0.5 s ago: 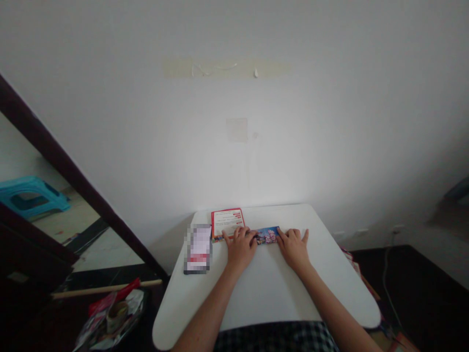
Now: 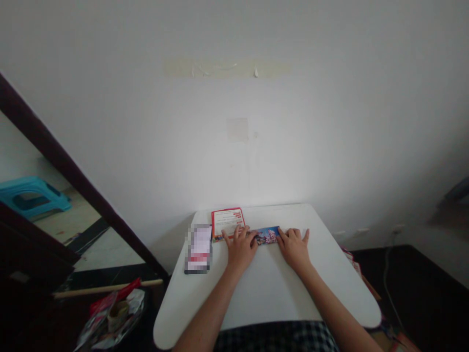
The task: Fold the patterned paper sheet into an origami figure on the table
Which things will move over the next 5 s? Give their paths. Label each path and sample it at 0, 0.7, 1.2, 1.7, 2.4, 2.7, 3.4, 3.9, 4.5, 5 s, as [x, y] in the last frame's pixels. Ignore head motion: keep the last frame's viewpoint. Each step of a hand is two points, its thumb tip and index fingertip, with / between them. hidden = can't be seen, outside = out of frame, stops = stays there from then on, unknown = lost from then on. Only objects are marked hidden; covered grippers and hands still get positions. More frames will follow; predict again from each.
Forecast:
left hand: [255, 241]/[258, 233] [259, 244]/[260, 237] [264, 250]/[264, 250] [264, 250]/[265, 247] [264, 244]/[265, 236] stops
right hand: [278, 237]/[279, 229] [281, 235]/[279, 227] [278, 227]/[277, 219] [274, 227]/[276, 221] [274, 227]/[275, 226] [274, 227]/[275, 225] [278, 230]/[276, 227] [277, 230]/[276, 227] [277, 236]/[275, 229] [277, 234]/[273, 230]

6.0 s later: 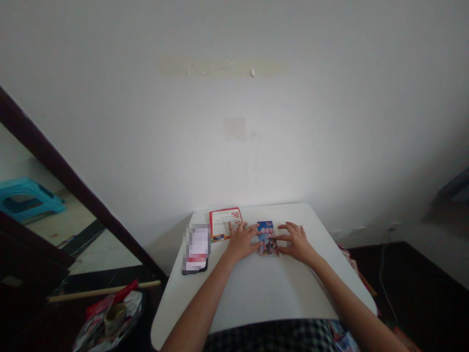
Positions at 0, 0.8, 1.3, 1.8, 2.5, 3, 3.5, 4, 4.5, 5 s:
right hand: [279, 250]/[274, 240] [278, 255]/[275, 241] [280, 247]/[279, 247] [276, 234]/[275, 235] [273, 222]/[273, 223] [274, 219]/[273, 220] [273, 222]/[272, 222] [274, 228]/[273, 227] [278, 239]/[276, 237] [281, 250]/[280, 248]

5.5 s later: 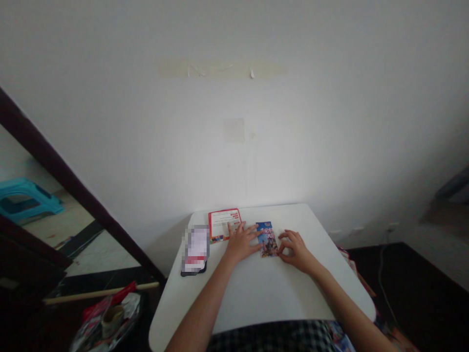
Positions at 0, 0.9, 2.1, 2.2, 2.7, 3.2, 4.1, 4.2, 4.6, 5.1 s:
right hand: [281, 255]/[280, 254] [278, 244]/[277, 244] [272, 222]/[271, 222] [272, 222]/[270, 221] [272, 222]/[270, 221] [272, 223]/[270, 222] [278, 246]/[274, 236] [278, 249]/[275, 239] [279, 253]/[277, 241] [279, 247]/[278, 246]

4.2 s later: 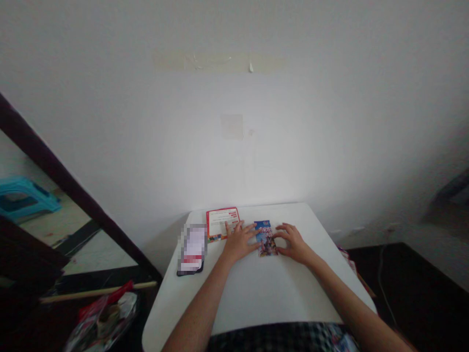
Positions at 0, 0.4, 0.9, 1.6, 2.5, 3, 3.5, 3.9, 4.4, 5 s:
left hand: [261, 245]/[262, 230] [262, 245]/[262, 230] [262, 245]/[262, 231] [262, 245]/[262, 231] [257, 243]/[261, 230] [261, 249]/[260, 231] [258, 242]/[259, 234] [256, 239]/[260, 234] [254, 243]/[259, 238] [258, 246]/[257, 242]
right hand: [277, 249]/[273, 238] [278, 252]/[275, 240] [277, 246]/[276, 246] [271, 224]/[270, 225] [276, 228]/[266, 225] [279, 238]/[277, 234] [276, 244]/[276, 238] [276, 242]/[272, 234] [273, 242]/[270, 238] [274, 237]/[272, 235]

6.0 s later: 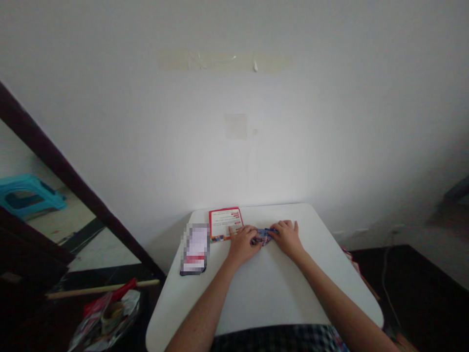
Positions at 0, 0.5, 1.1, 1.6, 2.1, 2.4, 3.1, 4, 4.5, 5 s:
left hand: [262, 245]/[260, 239] [263, 244]/[260, 239] [264, 244]/[260, 239] [265, 245]/[260, 240] [265, 244]/[259, 238] [265, 244]/[261, 236] [264, 244]/[261, 235] [265, 242]/[263, 230] stops

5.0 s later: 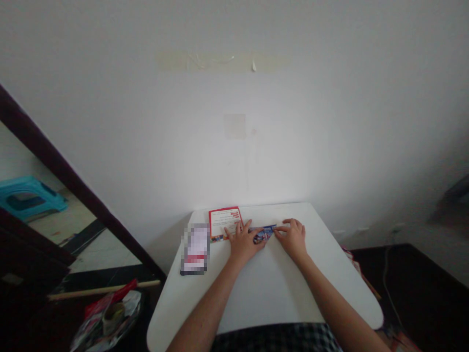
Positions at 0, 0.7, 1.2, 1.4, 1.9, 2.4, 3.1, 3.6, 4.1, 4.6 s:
right hand: [277, 230]/[275, 231] [281, 226]/[280, 225] [278, 226]/[277, 226] [279, 225]/[278, 226] [277, 229]/[277, 227] [275, 232]/[274, 226] [271, 236]/[272, 229] [271, 237]/[271, 229] [270, 239]/[271, 229] [268, 242]/[272, 229]

